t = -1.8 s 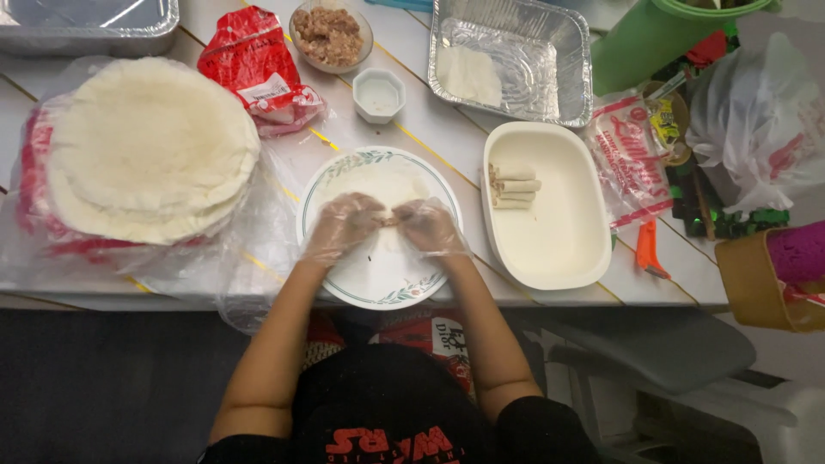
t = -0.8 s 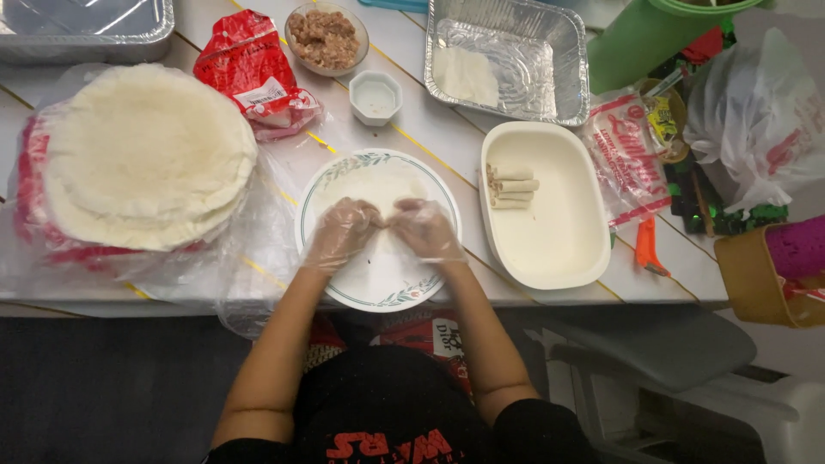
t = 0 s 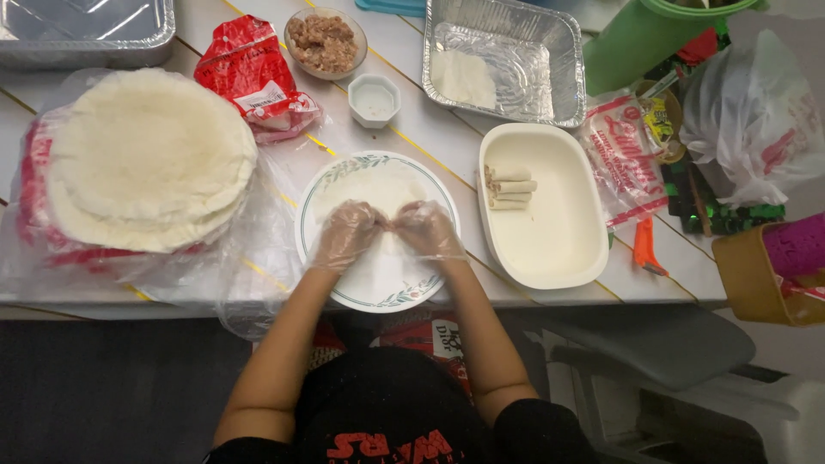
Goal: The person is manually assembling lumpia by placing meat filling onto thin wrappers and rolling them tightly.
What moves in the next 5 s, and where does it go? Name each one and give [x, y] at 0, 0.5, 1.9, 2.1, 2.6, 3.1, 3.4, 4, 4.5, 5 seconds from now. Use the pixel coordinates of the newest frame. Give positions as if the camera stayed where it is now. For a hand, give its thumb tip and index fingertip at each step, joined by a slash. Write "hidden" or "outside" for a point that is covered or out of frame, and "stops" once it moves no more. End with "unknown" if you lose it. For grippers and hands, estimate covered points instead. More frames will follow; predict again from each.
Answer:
thin lumpia wrapper: [382, 201] [382, 201] [378, 209] [374, 217] [364, 221] stops
strip of meat filling: [387, 224] [385, 224] [393, 234] [393, 234] [382, 247] [391, 246] [395, 241] [391, 243] stops
left hand: [382, 227]/[383, 221] [367, 225]/[367, 220] [375, 238]/[380, 237] [383, 271]/[375, 268] [313, 258]/[308, 256] [376, 261]/[372, 259] [385, 256]/[381, 255] [388, 249]/[382, 250] [376, 254]/[371, 253] [380, 257]/[374, 251]
right hand: [391, 231]/[390, 225] [404, 224]/[400, 216] [403, 249]/[411, 246] [408, 266]/[418, 257] [397, 260]/[389, 245] [413, 249]/[409, 233] [396, 251]/[401, 242] [396, 250]/[398, 244] [391, 252]/[394, 246] [402, 248]/[400, 245]

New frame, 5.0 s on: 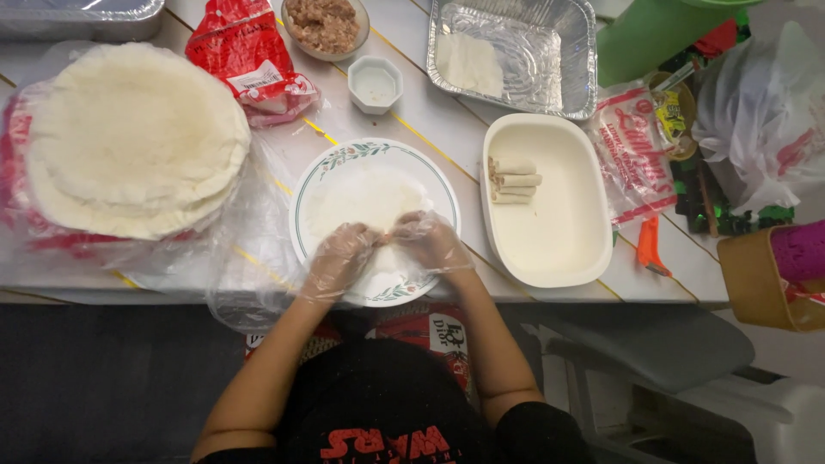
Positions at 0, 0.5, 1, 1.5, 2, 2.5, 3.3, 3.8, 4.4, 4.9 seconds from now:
strip of meat filling: [385, 237] [382, 237] [369, 244] [381, 238] [386, 231] [381, 244] [379, 240] [388, 239] [398, 238] [398, 238]
left hand: [378, 251]/[373, 245] [381, 244]/[380, 243] [362, 240]/[363, 242] [370, 251]/[365, 246] [381, 244]/[378, 236] [420, 273]/[418, 273] [378, 256]/[375, 247] [279, 225]/[272, 211] [304, 240]/[306, 233] [317, 245]/[321, 238]
right hand: [402, 241]/[399, 239] [397, 241]/[393, 240] [413, 262]/[392, 231] [397, 244]/[398, 234] [399, 242]/[399, 233] [395, 239]/[449, 183] [380, 248]/[375, 241] [355, 272]/[353, 253] [342, 263]/[350, 254] [354, 253]/[356, 243]

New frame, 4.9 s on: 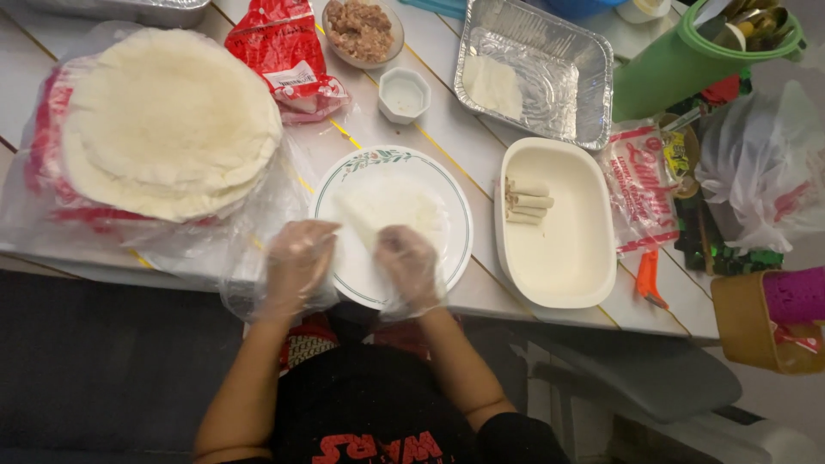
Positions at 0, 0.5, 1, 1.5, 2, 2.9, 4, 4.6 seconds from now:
thin lumpia wrapper: [382, 219] [389, 225] [407, 221] [404, 237] [402, 231] [402, 231] [384, 221] [382, 234]
left hand: [335, 237]/[340, 231] [365, 256]/[376, 247] [385, 198]/[391, 188] [438, 199]/[434, 198] [389, 208]/[386, 217] [379, 229]/[382, 209] [377, 256]/[378, 249] [368, 270]/[373, 262]
right hand: [372, 249]/[375, 238] [407, 238]/[404, 216] [440, 241]/[436, 238] [459, 237]/[457, 225] [438, 238]/[445, 223] [431, 250]/[414, 233] [417, 260]/[403, 250] [413, 282]/[397, 268]

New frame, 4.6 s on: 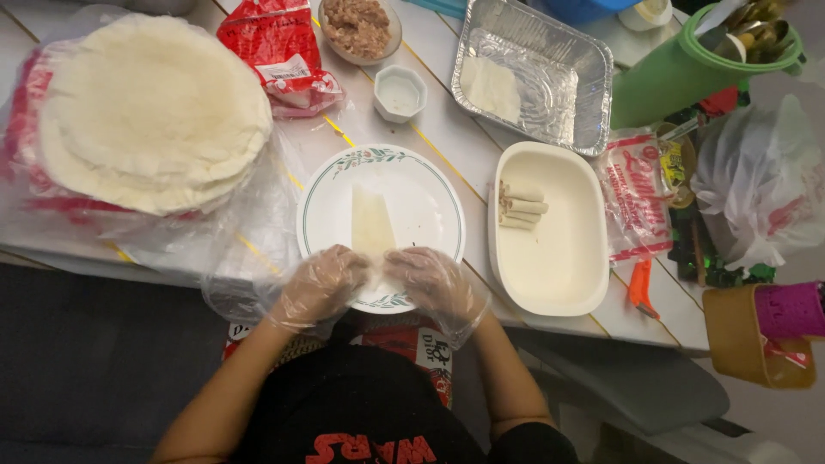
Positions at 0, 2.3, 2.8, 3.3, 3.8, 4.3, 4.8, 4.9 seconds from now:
left hand: [357, 273]/[363, 265] [361, 259]/[358, 246] [355, 268]/[359, 247] [373, 269]/[392, 264] [393, 286]/[388, 294] [381, 281]/[378, 293] [375, 277]/[374, 285] [375, 278]/[371, 282]
right hand: [403, 286]/[387, 272] [378, 203]/[373, 197] [393, 206]/[388, 201] [419, 214]/[422, 178] [387, 201]/[377, 199] [377, 204]/[382, 202] [374, 209]/[382, 205] [369, 209]/[379, 204]

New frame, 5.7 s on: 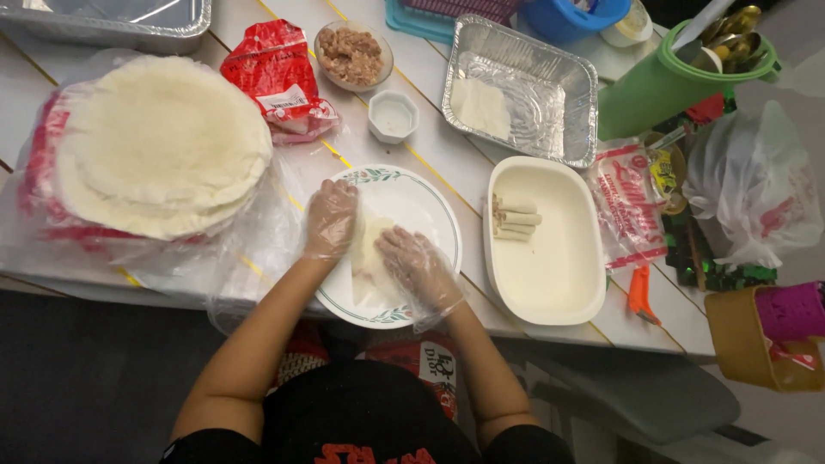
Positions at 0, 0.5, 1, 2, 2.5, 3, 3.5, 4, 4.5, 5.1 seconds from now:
left hand: [349, 198]/[352, 202] [365, 213]/[368, 218] [361, 267]/[362, 265] [346, 262]/[352, 263] [343, 285]/[380, 271] [351, 257]/[351, 257] [369, 268]/[356, 274] [373, 268]/[365, 270] [366, 265]/[363, 261] [369, 284]/[367, 283]
right hand: [381, 267]/[371, 245] [406, 259]/[390, 239] [385, 279]/[365, 261] [375, 307]/[367, 280] [406, 348]/[389, 307] [385, 272]/[382, 264] [378, 270]/[386, 268] [386, 264]/[400, 272] [387, 265]/[404, 275] [386, 268]/[393, 261]

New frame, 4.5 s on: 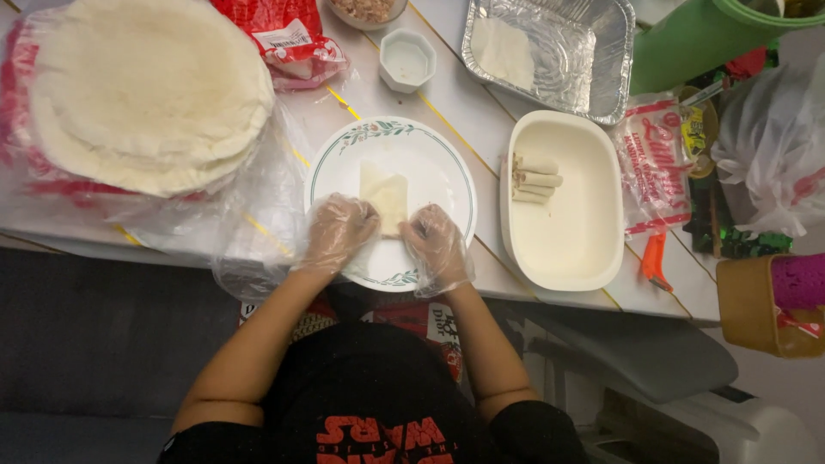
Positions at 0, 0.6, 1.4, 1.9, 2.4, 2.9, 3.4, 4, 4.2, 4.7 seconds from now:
left hand: [375, 224]/[372, 220] [377, 244]/[375, 242] [367, 227]/[360, 229] [368, 220]/[357, 219] [373, 217]/[361, 221] [372, 218]/[367, 226] [379, 190]/[369, 192] [388, 164]/[367, 165] [392, 175]/[371, 173] [384, 156]/[396, 165]
right hand: [398, 225]/[415, 235] [398, 229]/[404, 221] [395, 239]/[396, 235] [391, 244]/[382, 232] [391, 241]/[388, 230] [394, 238]/[388, 231] [402, 246]/[394, 239] [399, 242]/[395, 233] stops

